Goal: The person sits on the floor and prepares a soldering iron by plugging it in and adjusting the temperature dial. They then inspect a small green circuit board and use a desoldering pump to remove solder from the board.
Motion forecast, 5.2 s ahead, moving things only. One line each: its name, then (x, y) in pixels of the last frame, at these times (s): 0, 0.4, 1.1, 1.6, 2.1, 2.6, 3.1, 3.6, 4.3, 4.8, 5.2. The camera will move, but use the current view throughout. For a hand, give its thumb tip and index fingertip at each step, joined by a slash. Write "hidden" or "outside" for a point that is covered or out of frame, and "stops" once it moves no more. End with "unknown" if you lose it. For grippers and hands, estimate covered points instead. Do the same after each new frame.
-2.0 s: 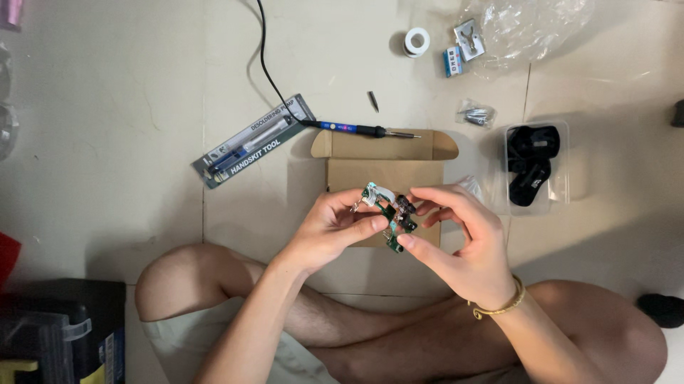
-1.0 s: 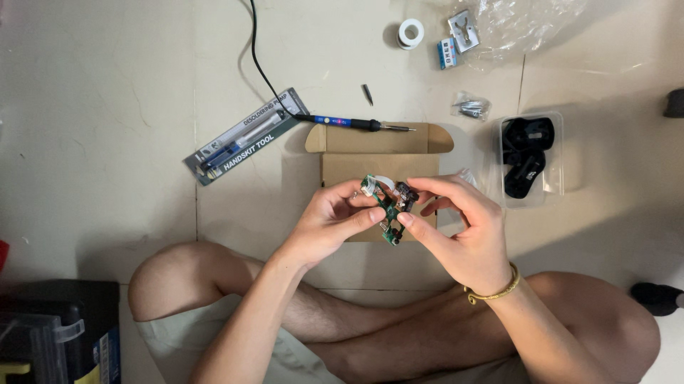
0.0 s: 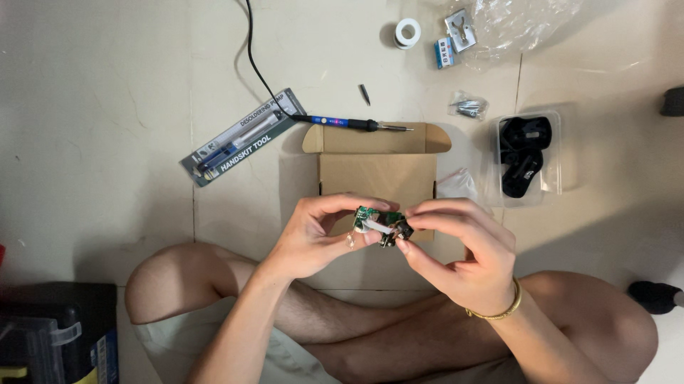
green circuit board: (383, 225) (381, 225) (384, 215) (378, 209) (375, 208) (374, 208) (373, 207) (372, 206) (368, 216) (370, 219) (372, 223)
left hand: (376, 236)/(385, 210) (378, 236)/(386, 213) (374, 225)/(378, 204) (370, 217)/(369, 198) (369, 215)/(363, 200) (369, 214)/(365, 198) (368, 213)/(366, 197) (365, 213)/(364, 194) (366, 233)/(351, 208) (369, 239)/(345, 218) (370, 240)/(344, 222)
right hand: (404, 237)/(418, 215) (401, 242)/(414, 216) (408, 218)/(416, 184) (397, 211)/(406, 179) (393, 208)/(404, 174) (391, 210)/(400, 176) (390, 215)/(400, 177) (397, 209)/(405, 173) (414, 233)/(411, 200) (417, 234)/(413, 201) (420, 235)/(414, 210)

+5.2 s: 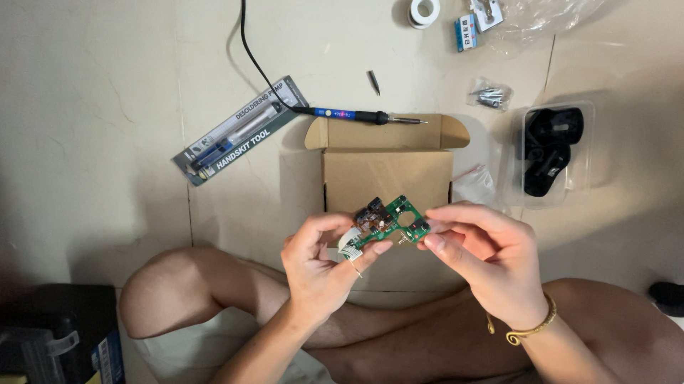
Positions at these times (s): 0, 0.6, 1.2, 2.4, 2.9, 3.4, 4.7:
green circuit board: (384, 226) (387, 233) (388, 230) (386, 212) (377, 204) (375, 200) (397, 193)
left hand: (380, 244)/(352, 223) (388, 250)/(353, 233) (382, 243)/(367, 231) (368, 228)/(371, 226) (360, 220)/(366, 219) (358, 213)/(345, 197) (316, 177)/(307, 164)
right hand: (438, 242)/(432, 213) (440, 245)/(433, 221) (432, 246)/(437, 223) (433, 215)/(426, 196) (412, 203)/(404, 191) (407, 198)/(402, 182) (427, 174)/(427, 162)

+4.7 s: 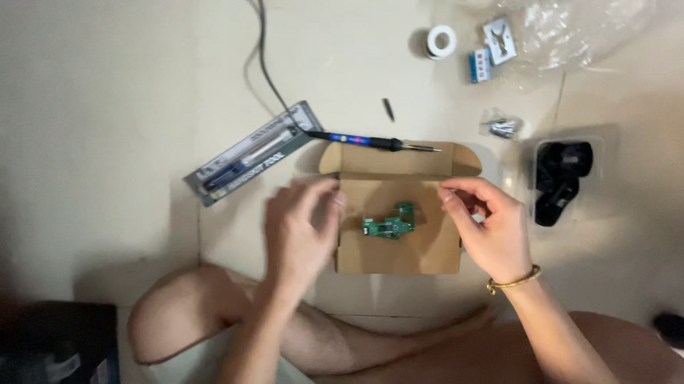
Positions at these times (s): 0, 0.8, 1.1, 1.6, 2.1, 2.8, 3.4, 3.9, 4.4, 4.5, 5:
blue and silver desoldering pump: (249, 158) (212, 160) (235, 162) (288, 165) (374, 169) (453, 194) (493, 258) (464, 247) (489, 267) (488, 266) (573, 214)
printed package backing card: (254, 155) (216, 157) (444, 205) (494, 206) (604, 193) outside outside stops
clear plastic blister tray: (252, 155) (213, 161) (447, 218) (507, 223) (371, 183) (458, 207) (504, 288) (476, 282) (506, 310) (509, 312) (396, 275)
left hand: (333, 198)/(324, 184) (198, 210)/(186, 188) (413, 258)/(427, 221) (495, 245)/(498, 200) (373, 168)/(377, 122) (442, 190)/(443, 159) (467, 242)/(478, 216) (438, 237)/(455, 219) (463, 246)/(476, 224) (464, 247)/(478, 223) (375, 211)/(381, 185)
right hand: (442, 197)/(441, 186) (431, 261)/(423, 240) (448, 264)/(433, 241) (526, 261)/(527, 213) (663, 241)/(670, 206) outside (590, 264)/(605, 243) (557, 249)/(551, 235) (578, 277)/(573, 250) (556, 282)/(563, 247) outside/(672, 206)

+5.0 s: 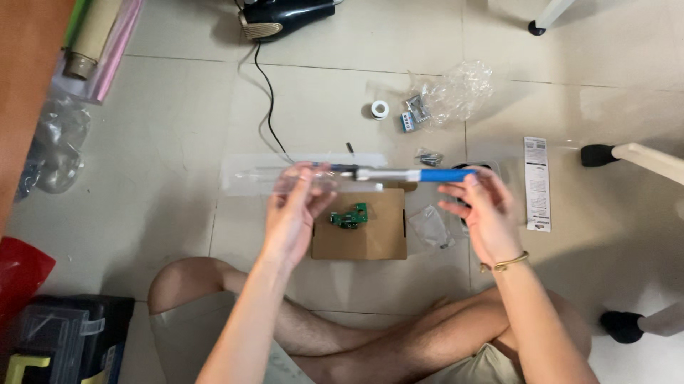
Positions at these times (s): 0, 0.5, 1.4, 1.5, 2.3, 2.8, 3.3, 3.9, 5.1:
green circuit board: (348, 218) (348, 218) (348, 218) (348, 218) (348, 218) (348, 218) (348, 218) (348, 218) (335, 220)
blue and silver desoldering pump: (408, 175) (407, 191) (360, 210) (362, 210) (464, 219) (476, 226) (466, 224) (423, 241) (296, 161)
clear plastic blister tray: (301, 175) (234, 194) (234, 208) stops
left hand: (303, 174)/(309, 167) (235, 185)/(245, 187) (325, 197)/(341, 204) (326, 200)/(341, 204) (407, 259)/(404, 243) (424, 269)/(417, 252) (422, 272)/(414, 257) (418, 272)/(416, 252) (296, 153)/(309, 164)
right hand: (471, 181)/(465, 172) (464, 190)/(454, 182) (408, 245)/(414, 234) (410, 246)/(418, 226) (536, 198)/(483, 195) (539, 197)/(498, 221) (488, 203)/(482, 205) (441, 214)/(415, 213) (347, 236)/(351, 212)

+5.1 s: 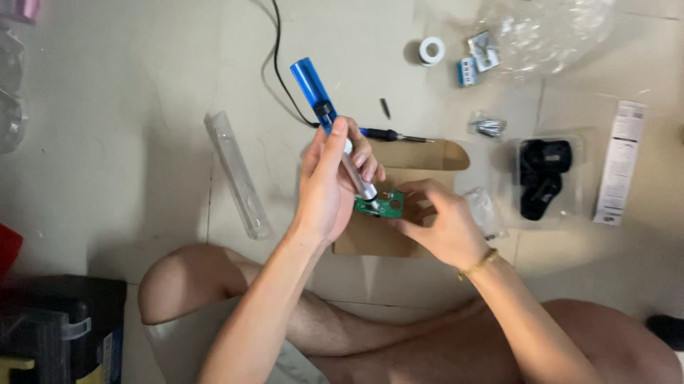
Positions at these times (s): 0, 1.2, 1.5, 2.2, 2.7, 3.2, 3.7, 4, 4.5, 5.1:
green circuit board: (379, 205) (380, 197) (380, 196) (382, 196) (393, 200) (379, 205) (382, 202) (389, 199) (373, 208) (375, 208)
blue and silver desoldering pump: (337, 134) (354, 158) (359, 166) (315, 152) (284, 156) (341, 170) (338, 172) (313, 163) (309, 159) (319, 165)
left hand: (338, 124)/(356, 139) (373, 153)/(374, 159) (385, 162)/(378, 166) (320, 142)/(333, 155) (277, 143)/(304, 156) (357, 166)/(360, 167) (353, 166)/(358, 168) (316, 155)/(332, 164) (307, 149)/(329, 161) (321, 155)/(334, 165)
right hand: (393, 223)/(399, 190) (385, 217)/(396, 182) (386, 217)/(399, 184) (394, 216)/(404, 192) (415, 218)/(415, 216) (391, 225)/(404, 198) (393, 221)/(404, 194) (401, 221)/(406, 209) (389, 231)/(400, 206) (385, 230)/(398, 204)

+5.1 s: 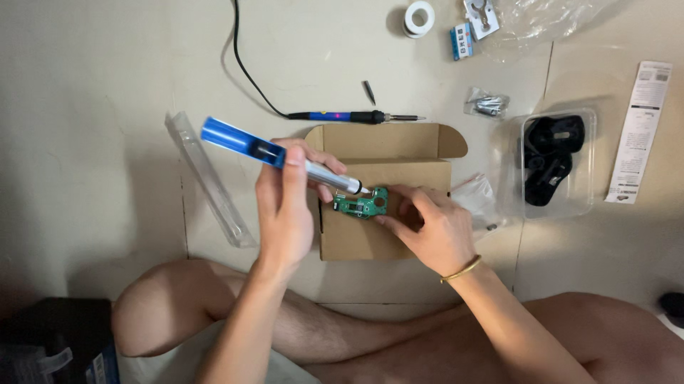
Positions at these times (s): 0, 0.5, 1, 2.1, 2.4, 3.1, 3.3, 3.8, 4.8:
green circuit board: (361, 204) (375, 204) (394, 208) (399, 210) stops
blue and silver desoldering pump: (291, 160) (345, 180) (364, 171) (308, 170) (324, 199) (319, 249) (323, 251) (345, 260) (362, 260)
tiny metal piece: hidden hidden hidden hidden hidden (468, 300) (474, 301) (474, 317) (484, 337)
left hand: (291, 150)/(310, 157) (368, 179)/(368, 179) (390, 174)/(382, 170) (259, 139)/(304, 160) (267, 170)/(322, 186) (242, 240)/(317, 245) (239, 236)/(313, 246) (269, 218)/(331, 241) (300, 215)/(349, 244)
right hand: (382, 218)/(394, 189) (379, 219)/(393, 189) (382, 217)/(391, 189) (390, 219)/(403, 189) (431, 268)/(447, 244) (465, 291)/(487, 283) (466, 301)/(484, 290) (470, 316)/(481, 304) (479, 341)/(493, 324)

